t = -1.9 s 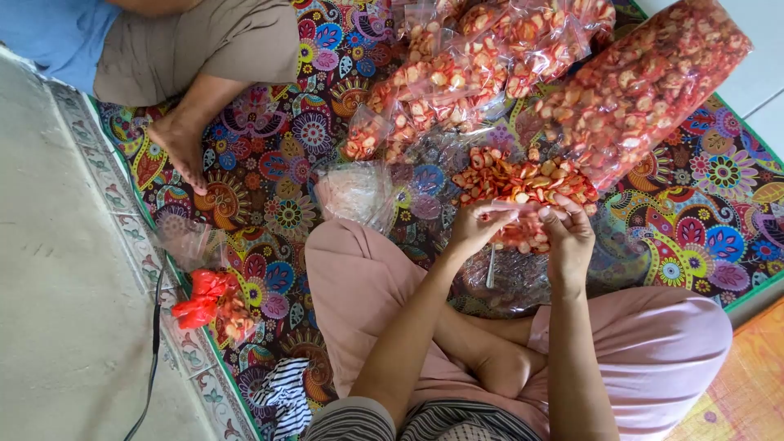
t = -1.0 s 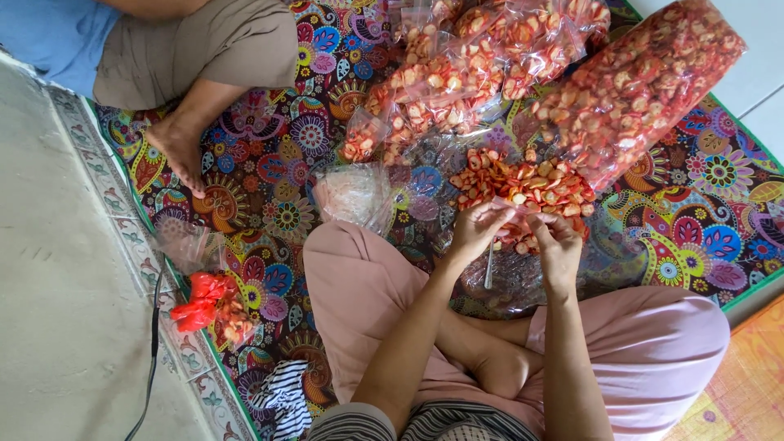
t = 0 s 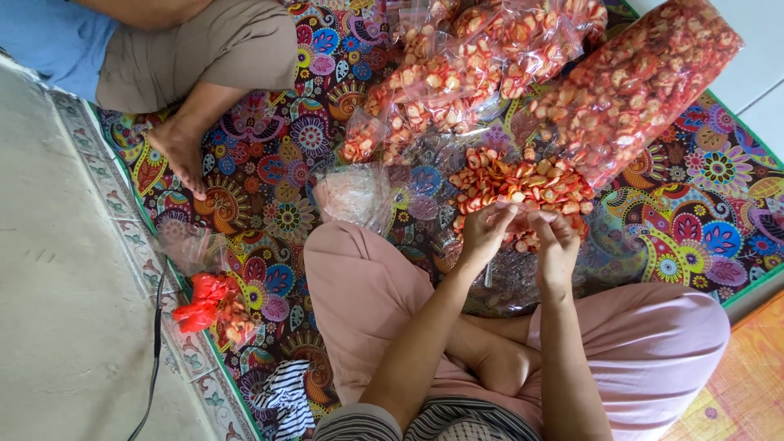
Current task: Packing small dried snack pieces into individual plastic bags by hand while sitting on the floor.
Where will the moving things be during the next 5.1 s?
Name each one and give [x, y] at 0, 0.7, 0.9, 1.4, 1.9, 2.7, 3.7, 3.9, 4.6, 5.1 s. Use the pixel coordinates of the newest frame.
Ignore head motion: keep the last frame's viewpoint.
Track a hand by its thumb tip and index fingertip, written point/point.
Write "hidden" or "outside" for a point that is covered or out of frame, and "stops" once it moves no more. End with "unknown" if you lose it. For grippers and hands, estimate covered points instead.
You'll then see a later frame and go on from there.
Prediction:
small clear plastic snack bag: [521, 227] [518, 231] [517, 235] [496, 241] [460, 233] [434, 97] hidden hidden hidden hidden
small clear plastic snack bag: hidden hidden hidden hidden hidden hidden hidden hidden [342, 191] [428, 202]
left hand: [522, 209]/[524, 212] [523, 219]/[519, 216] [525, 220]/[520, 219] [490, 217]/[489, 222] [443, 208]/[443, 212] [426, 98]/[436, 83] [359, 210]/[359, 209] [355, 208]/[358, 206] [348, 183]/[346, 188] [452, 221]/[450, 216]
right hand: [528, 211]/[523, 214] [525, 227]/[518, 232] [526, 225]/[518, 234] [516, 252]/[514, 256] [573, 265]/[558, 277] [552, 256]/[543, 263] [542, 251]/[535, 262] [542, 252]/[535, 262] [538, 252]/[532, 261] [492, 253]/[494, 237]

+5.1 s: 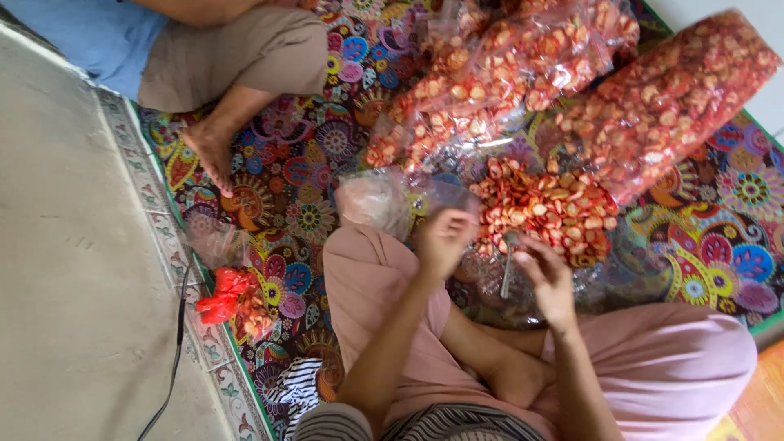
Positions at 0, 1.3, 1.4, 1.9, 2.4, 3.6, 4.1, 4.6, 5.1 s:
small clear plastic snack bag: [451, 203] [527, 248] [526, 247] [521, 240] [525, 251] [521, 249] [523, 247] [526, 256] [527, 254]
left hand: [475, 223]/[472, 218] [532, 228]/[504, 193] [521, 219]/[498, 191] [528, 271]/[525, 202] [528, 259]/[524, 238] [520, 270]/[534, 249] [504, 253]/[514, 249] [509, 251]/[523, 252] [513, 249]/[521, 245]
right hand: [514, 255]/[517, 240] [516, 263]/[520, 252] [529, 260]/[521, 258] [530, 256]/[530, 251] [529, 262]/[526, 259] [534, 258]/[529, 239] [537, 262]/[531, 244] [522, 274]/[530, 276] [530, 275]/[528, 272]

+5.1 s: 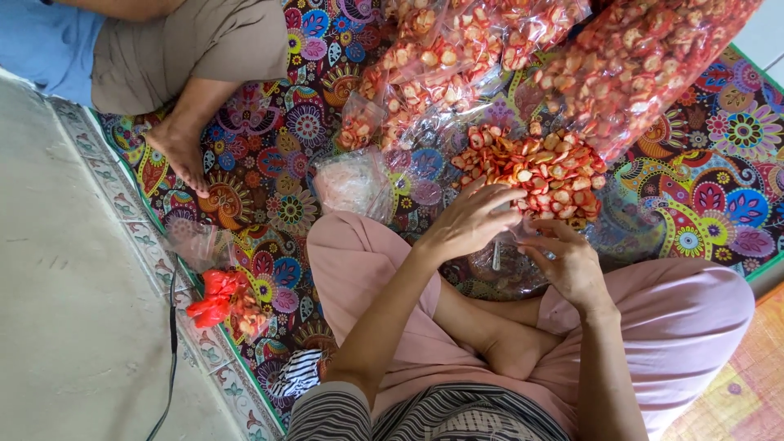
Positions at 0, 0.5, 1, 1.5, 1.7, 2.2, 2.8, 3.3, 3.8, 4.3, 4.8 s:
small clear plastic snack bag: [519, 228] [501, 213] [449, 201] [438, 207] [436, 208] [441, 206] [449, 208] [467, 208] [475, 204] [470, 201] [439, 196]
metal spoon: [497, 255] [497, 255] [497, 255] [505, 228] [525, 216] [570, 219] [568, 227] [563, 218] [544, 213] [515, 206] [501, 217]
left hand: [505, 223]/[513, 219] [484, 185]/[502, 174] [462, 184]/[464, 183] [425, 186]/[430, 191] [422, 186]/[427, 190] [430, 186]/[434, 188] [429, 185]/[441, 191] [442, 185]/[458, 188] [447, 185]/[462, 187] [450, 176]/[459, 187] [408, 176]/[426, 187]
right hand: [522, 249]/[520, 246] [508, 233]/[500, 244] [503, 233]/[500, 228] [512, 251]/[520, 252] [543, 226]/[540, 233] [604, 219]/[602, 212] [606, 229]/[606, 222] [600, 221]/[602, 220] [598, 205]/[599, 199] [581, 204]/[576, 200] [523, 230]/[519, 224]

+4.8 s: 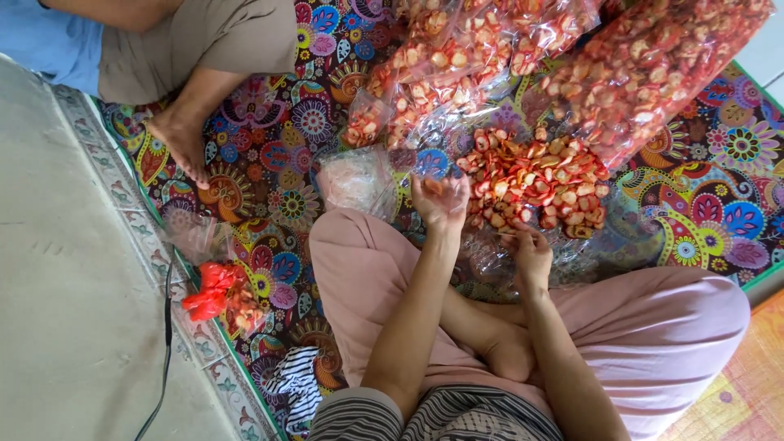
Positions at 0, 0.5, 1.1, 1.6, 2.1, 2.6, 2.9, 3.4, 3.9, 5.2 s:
small clear plastic snack bag: [441, 195] [452, 198] [474, 203] [476, 203] [463, 205] [461, 202] [464, 202] [474, 203] [480, 202] [472, 202]
metal spoon: [510, 217] [531, 210] [562, 214] [521, 201] [560, 192] [596, 226] [566, 218] [561, 219] [572, 214] [586, 206]
left hand: [411, 173]/[428, 185] [424, 177]/[443, 185] [444, 177]/[462, 189] [453, 184]/[471, 191] [440, 181]/[453, 194] [437, 185]/[447, 190] [440, 177]/[450, 188] [451, 179]/[462, 191] stops
right hand: [523, 231]/[520, 226] [555, 221]/[554, 218] [604, 218]/[602, 210] [550, 212]/[542, 212] [568, 202]/[566, 194] [635, 229]/[629, 213] [600, 221]/[596, 212] [599, 222]/[597, 216] [614, 215]/[615, 210] [609, 217]/[605, 205]

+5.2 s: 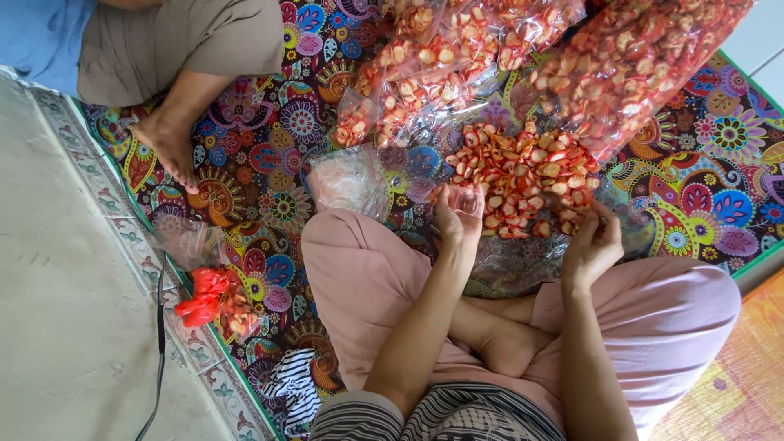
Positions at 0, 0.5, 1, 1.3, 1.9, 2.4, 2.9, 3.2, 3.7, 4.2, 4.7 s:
metal spoon: [573, 202] [560, 192] [565, 212] [572, 220] [555, 217] [555, 207] [512, 201] [573, 216] [544, 206] [552, 209] [556, 208]
right hand: [596, 213]/[592, 201] [580, 200]/[576, 192] [603, 210]/[598, 200] [602, 214]/[595, 204] [585, 218]/[588, 214] [595, 203]/[596, 196] [543, 205]/[532, 205] [613, 210]/[605, 202] [574, 217]/[571, 212] [583, 218]/[584, 213] [594, 211]/[597, 206]

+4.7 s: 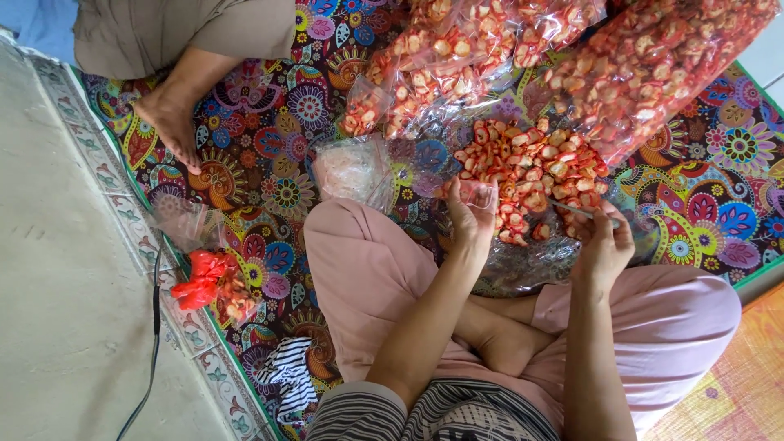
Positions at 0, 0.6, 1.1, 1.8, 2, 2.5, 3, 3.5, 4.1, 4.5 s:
small clear plastic snack bag: [475, 197] [475, 196] [473, 182] [465, 187] [462, 192] [484, 209] [521, 220] [522, 232] [518, 228] [501, 220]
metal spoon: [564, 207] [509, 205] [553, 204] [536, 219] [535, 218] [522, 228] hidden hidden hidden [532, 248]
left hand: [452, 175]/[462, 184] [451, 174]/[464, 185] [452, 159]/[458, 167] [466, 185]/[468, 179] [447, 173]/[456, 175] [476, 178]/[481, 177] [502, 204]/[494, 188] [533, 247]/[527, 223] [533, 229]/[526, 224] [512, 204]/[503, 191]
right hand: [603, 212]/[606, 207] [535, 213]/[526, 208] [592, 210]/[588, 206] [555, 230]/[555, 223] [559, 228]/[558, 221] [537, 245]/[539, 242] [562, 211]/[561, 211] [545, 205]/[549, 197] [548, 212]/[545, 208] [520, 224]/[524, 218]

